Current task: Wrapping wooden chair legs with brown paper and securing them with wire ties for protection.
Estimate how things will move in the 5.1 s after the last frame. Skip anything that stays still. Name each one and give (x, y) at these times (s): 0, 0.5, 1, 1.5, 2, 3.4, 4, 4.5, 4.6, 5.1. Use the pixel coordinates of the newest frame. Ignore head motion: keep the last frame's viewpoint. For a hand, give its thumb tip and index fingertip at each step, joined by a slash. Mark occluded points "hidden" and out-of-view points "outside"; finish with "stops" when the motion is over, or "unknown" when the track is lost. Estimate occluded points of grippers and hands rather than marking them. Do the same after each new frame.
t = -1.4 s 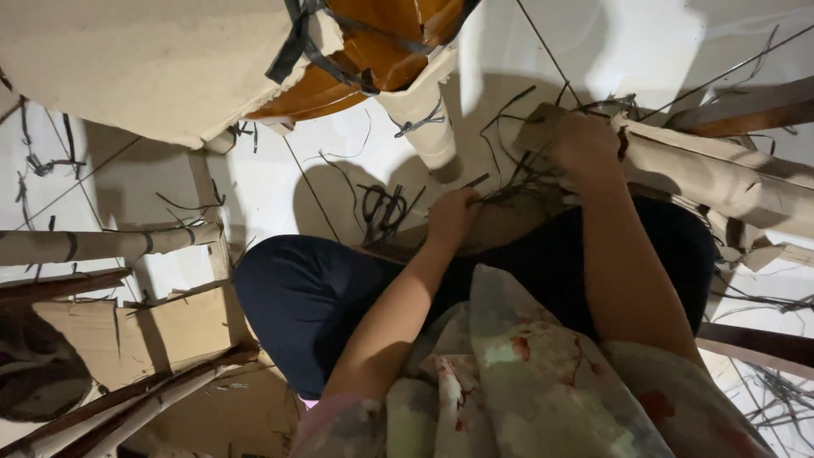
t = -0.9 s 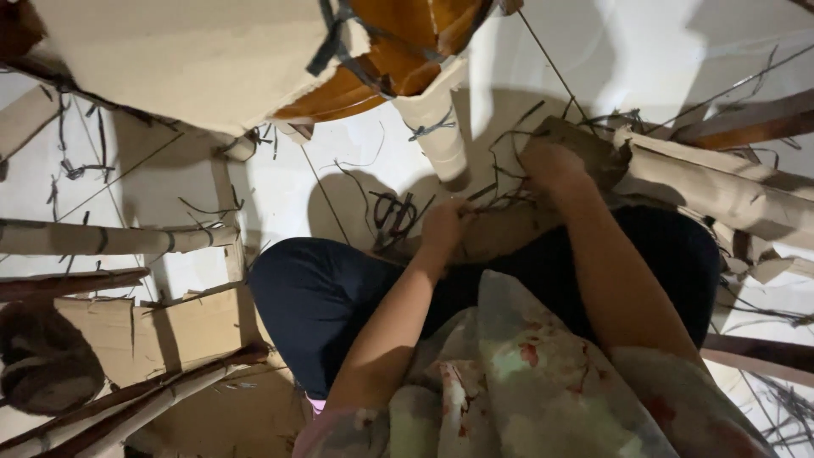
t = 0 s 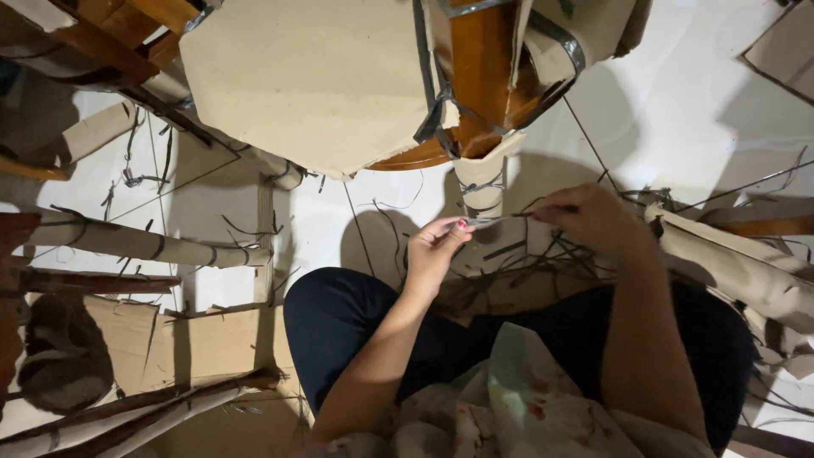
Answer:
black tie strip: (501, 218) (556, 138) (519, 178) (468, 214) (482, 227) (480, 224) (474, 221) (474, 219) (477, 220) (480, 227)
left hand: (465, 222)/(466, 219) (522, 360)/(552, 353) (541, 349)/(553, 350) (471, 220)/(467, 211) (471, 242)/(471, 243) (470, 222)/(474, 217) (468, 208)/(455, 210) (465, 220)/(463, 214) (447, 212)/(445, 210) (467, 233)/(466, 240)
right hand: (534, 215)/(536, 211) (569, 144)/(566, 147) (524, 184)/(525, 184) (515, 186)/(503, 185) (520, 201)/(513, 198) (481, 236)/(481, 231) (480, 232)/(470, 230) (484, 229)/(490, 234) (483, 228)/(488, 233) (476, 228)/(485, 227)

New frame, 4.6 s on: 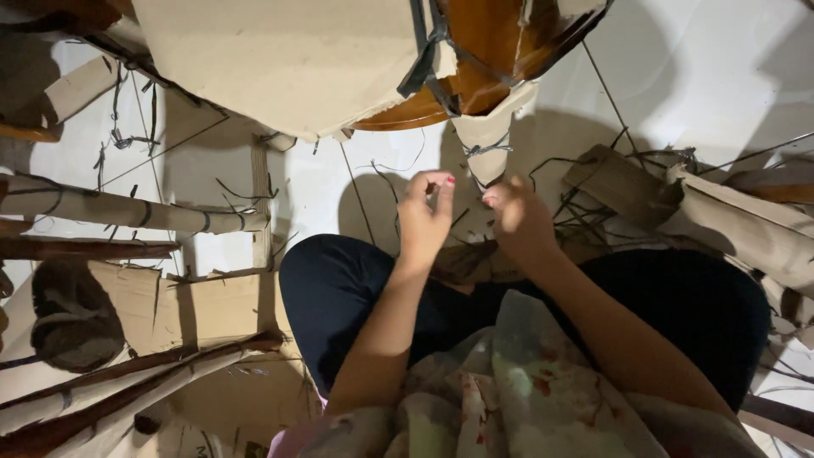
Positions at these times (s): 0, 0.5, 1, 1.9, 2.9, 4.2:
left hand: (448, 178)/(446, 175) (470, 200)/(469, 207) (448, 175)/(451, 182) (485, 184)/(488, 188) (487, 188)/(486, 191) (472, 184)/(469, 179)
right hand: (487, 194)/(492, 200) (480, 194)/(489, 193) (515, 161)/(522, 163) (504, 192)/(510, 195) (495, 184)/(494, 184) (498, 180)/(479, 185)

